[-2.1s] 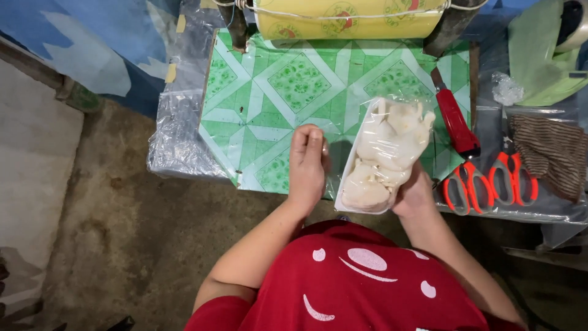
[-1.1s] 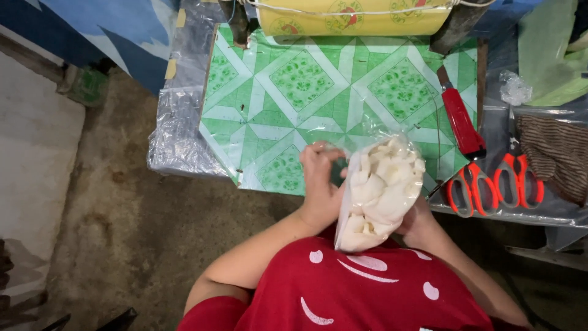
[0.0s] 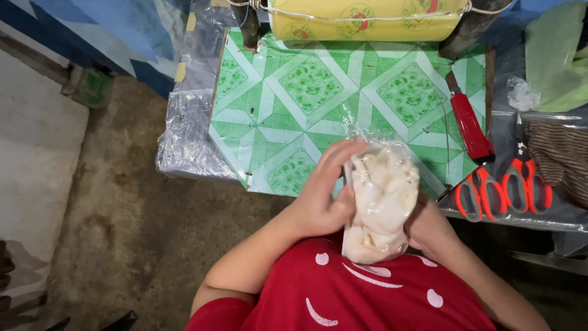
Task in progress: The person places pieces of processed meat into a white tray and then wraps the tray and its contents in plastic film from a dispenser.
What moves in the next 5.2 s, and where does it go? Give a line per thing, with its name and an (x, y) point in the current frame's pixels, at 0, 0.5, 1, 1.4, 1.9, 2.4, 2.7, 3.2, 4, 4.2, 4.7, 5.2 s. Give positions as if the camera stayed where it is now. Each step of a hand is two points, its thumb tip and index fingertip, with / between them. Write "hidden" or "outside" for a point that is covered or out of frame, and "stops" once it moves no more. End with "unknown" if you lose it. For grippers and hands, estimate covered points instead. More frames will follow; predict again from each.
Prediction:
film-wrapped white tray of pale food pieces: (379, 202) (374, 189) (371, 185) (351, 180) (328, 185) (325, 178) (314, 172) (300, 170) (278, 169) (289, 173) (289, 175) (296, 169)
left hand: (351, 196)/(361, 145) (338, 168)/(348, 145) (347, 176)/(346, 147) (329, 158)/(343, 161) (305, 153)/(329, 159) (302, 148)/(329, 156) (294, 146)/(321, 153) (278, 146)/(306, 151) (252, 145)/(280, 150) (258, 147)/(286, 152) stops
right hand: (415, 174)/(396, 185) (401, 169)/(382, 187) (393, 171)/(379, 189) (384, 170)/(372, 187) (401, 142)/(397, 152) (382, 157)/(375, 162) (384, 158)/(377, 154) (381, 163)/(376, 164) (358, 172)/(341, 162) (339, 168)/(319, 165) (342, 152)/(328, 150) (383, 124)/(377, 130)

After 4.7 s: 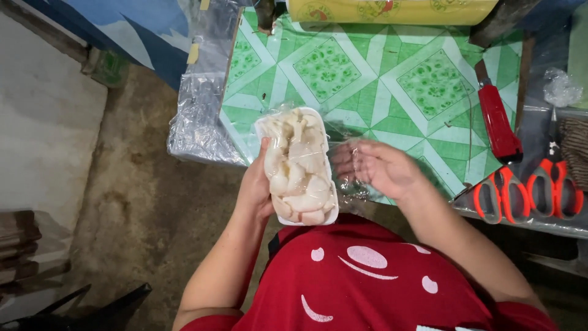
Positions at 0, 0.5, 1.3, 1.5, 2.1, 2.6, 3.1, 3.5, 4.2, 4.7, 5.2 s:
film-wrapped white tray of pale food pieces: (298, 166) (305, 161) (357, 187) (336, 179) (323, 184) (328, 183) (333, 175) (328, 177) (327, 180) (328, 183) (312, 174)
left hand: (265, 137)/(291, 141) (265, 138)/(294, 138) (331, 161)/(347, 163) (315, 142)/(344, 168) (303, 132)/(337, 150) (317, 145)/(329, 180) (309, 150)/(335, 159) (300, 152)/(325, 160) (315, 172)/(311, 178) (317, 173)/(313, 181) (297, 148)/(317, 164)
right hand: (354, 145)/(339, 143) (401, 117)/(393, 123) (344, 152)/(336, 158) (337, 148)/(326, 155) (425, 88)/(389, 108) (410, 112)/(382, 117) (397, 108)/(404, 104) (401, 112)/(397, 112) (389, 125)/(370, 134) (380, 131)/(370, 129) (439, 90)/(436, 93)

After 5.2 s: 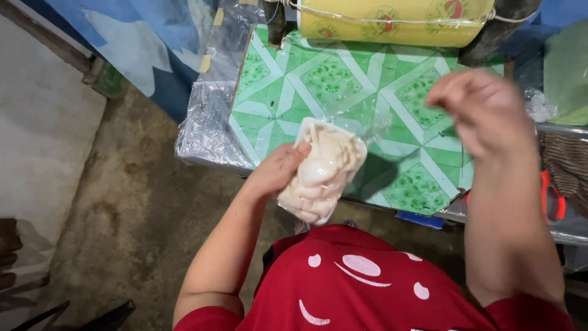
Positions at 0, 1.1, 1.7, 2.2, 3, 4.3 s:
film-wrapped white tray of pale food pieces: (322, 171) (323, 168) (326, 116) (299, 93) (306, 103) (299, 101)
left hand: (311, 145)/(326, 164) (307, 129)/(336, 143) (298, 92)/(324, 100) (264, 76)/(288, 76) (267, 84)/(292, 85) (257, 91)/(284, 83)
right hand: (440, 93)/(438, 95) (425, 88)/(423, 66) (362, 188)/(351, 161) (355, 199)/(355, 207) (350, 165)/(345, 162) (340, 172)/(366, 136)

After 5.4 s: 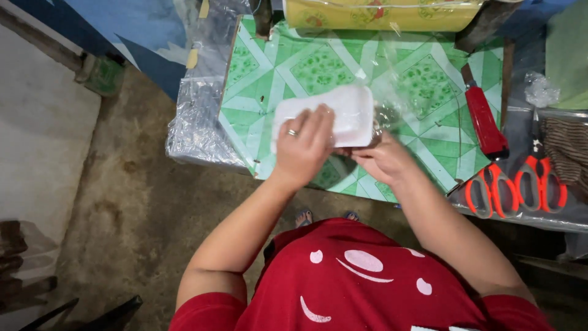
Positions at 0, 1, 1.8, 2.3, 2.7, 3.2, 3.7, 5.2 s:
film-wrapped white tray of pale food pieces: (325, 118) (330, 138) (331, 137) (334, 138) (334, 137) (336, 136) (339, 136) (333, 133)
left hand: (337, 133)/(328, 108) (361, 140)/(358, 129) (358, 131)/(362, 127) (357, 135)/(360, 131) (358, 133)/(357, 138) (361, 129)/(359, 130) (363, 127)/(359, 128) (342, 156)/(358, 127)
right hand: (354, 153)/(348, 123) (379, 129)/(380, 132) (372, 143)/(380, 143) (386, 124)/(392, 127) (411, 146)/(408, 146) (446, 129)/(434, 130) (447, 119)/(439, 123) (365, 180)/(358, 178)

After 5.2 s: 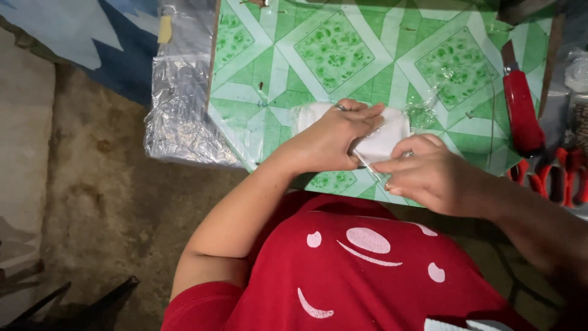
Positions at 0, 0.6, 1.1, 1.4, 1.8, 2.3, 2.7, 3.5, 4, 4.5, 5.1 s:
left hand: (364, 160)/(383, 126) (359, 159)/(381, 124) (359, 158)/(383, 122) (358, 158)/(383, 123) (358, 158)/(382, 121) (379, 141)/(384, 122) (377, 132)/(380, 128) (369, 164)/(377, 124) stops
right hand: (395, 194)/(385, 189) (379, 188)/(386, 188) (439, 190)/(440, 192) (475, 199)/(490, 166) (458, 145)/(455, 159) (469, 112)/(471, 116) (403, 135)/(407, 129) (399, 188)/(397, 185) (398, 179)/(402, 186) (436, 192)/(422, 176) (399, 164)/(398, 148)

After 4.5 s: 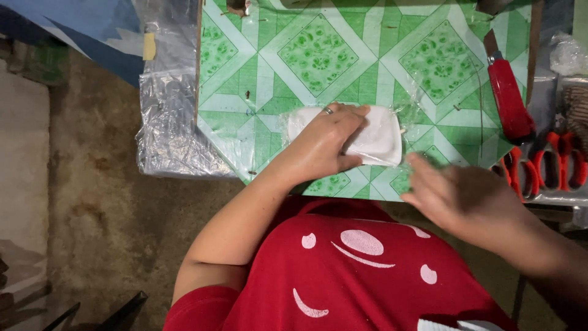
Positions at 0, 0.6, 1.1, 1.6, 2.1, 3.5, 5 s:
left hand: (360, 167)/(363, 127) (360, 165)/(364, 128) (362, 165)/(366, 128) (363, 166)/(366, 126) (360, 166)/(364, 126) (369, 162)/(367, 123) (364, 120)/(368, 117)
right hand: (430, 188)/(415, 172) (391, 162)/(388, 146) (390, 154)/(385, 152) (537, 124)/(534, 125) (384, 148)/(383, 156) (429, 119)/(435, 123) (428, 94)/(438, 112)

